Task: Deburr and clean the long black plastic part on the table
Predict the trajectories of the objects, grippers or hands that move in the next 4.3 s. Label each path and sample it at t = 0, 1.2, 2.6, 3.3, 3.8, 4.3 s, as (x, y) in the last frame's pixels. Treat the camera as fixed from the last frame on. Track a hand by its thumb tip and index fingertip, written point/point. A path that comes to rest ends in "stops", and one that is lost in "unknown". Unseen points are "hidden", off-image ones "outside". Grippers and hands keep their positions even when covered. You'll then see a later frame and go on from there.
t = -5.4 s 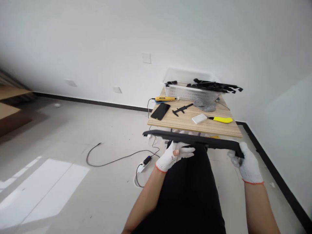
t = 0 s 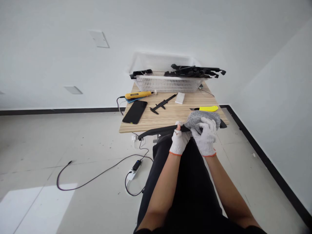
long black plastic part: (183, 128) (179, 131) (183, 128) (184, 128) (194, 127) (194, 127)
gray cloth: (202, 119) (202, 121) (205, 122) (219, 121) (236, 125) (233, 119)
left hand: (178, 121)/(185, 123) (178, 123)/(180, 127) (173, 123)/(176, 128) (175, 124)/(178, 129) (187, 127)/(188, 126) (174, 123)/(178, 127)
right hand: (193, 127)/(197, 124) (193, 129)/(197, 118) (194, 129)/(210, 115) (218, 118)/(225, 114) (244, 121)/(238, 120) (237, 117)/(236, 111)

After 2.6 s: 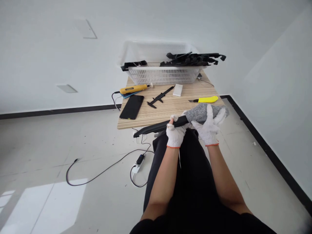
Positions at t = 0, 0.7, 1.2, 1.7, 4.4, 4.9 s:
long black plastic part: (181, 121) (183, 121) (193, 119) (193, 119) hidden (198, 122)
gray cloth: (205, 114) (219, 112) (236, 115) (233, 109) hidden (185, 115)
left hand: (172, 117)/(175, 122) (173, 117)/(176, 122) (186, 120)/(187, 118) (172, 116)/(177, 120) unknown
right hand: (193, 121)/(209, 106) (217, 109)/(225, 104) (244, 110)/(238, 110) (238, 106)/(236, 101) unknown

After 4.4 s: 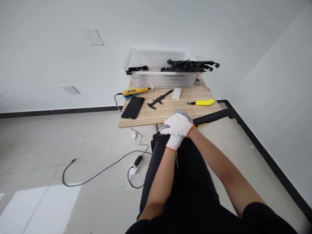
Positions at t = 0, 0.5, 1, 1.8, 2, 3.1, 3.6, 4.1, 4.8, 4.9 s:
long black plastic part: hidden (194, 122) (189, 123) (184, 121) stops
gray cloth: hidden (182, 115) (179, 120) (191, 120) (190, 117) (186, 116) (196, 118) (193, 115) (195, 115) (202, 112)

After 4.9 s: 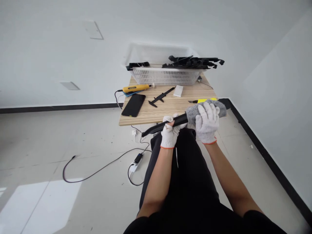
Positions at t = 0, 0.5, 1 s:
gray cloth: (205, 111) (197, 115) (205, 111)
right hand: (195, 117)/(197, 106) (191, 122)/(192, 113) (199, 118)/(199, 112)

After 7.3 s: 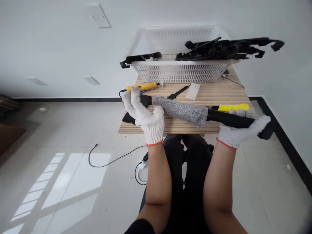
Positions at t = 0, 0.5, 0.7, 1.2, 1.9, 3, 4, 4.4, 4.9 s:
long black plastic part: (201, 114) (210, 119) (212, 120) (211, 121) (207, 119) hidden (209, 119) (216, 120) (216, 126)
gray cloth: (180, 110) (182, 115) (181, 115) (184, 116) (212, 120) (185, 113) (177, 111) (178, 105) (182, 115)
left hand: (159, 104)/(145, 90) (174, 109)/(165, 100) (169, 107)/(168, 101) (176, 114)/(171, 102) (205, 119)/(204, 105) (176, 112)/(166, 97) (174, 112)/(155, 91) (171, 110)/(168, 99) (173, 114)/(170, 110)
right hand: (273, 116)/(249, 116) (280, 126)/(257, 125) (278, 128)/(261, 127) (278, 129)/(259, 127) (260, 118)/(236, 123) unknown

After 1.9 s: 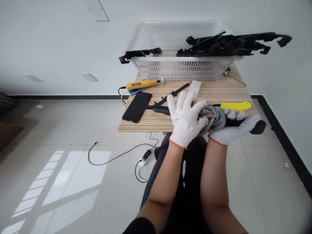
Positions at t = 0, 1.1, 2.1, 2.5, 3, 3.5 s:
long black plastic part: (209, 118) hidden (210, 118) (218, 119) (217, 125) (214, 120)
gray cloth: (214, 118) (187, 111) (178, 109) (180, 102) (183, 113) (186, 112)
left hand: (206, 117)/(206, 103) (177, 111)/(167, 94) (174, 110)/(156, 88) (172, 108)/(169, 97) (174, 112)/(171, 108) (183, 113)/(171, 92)

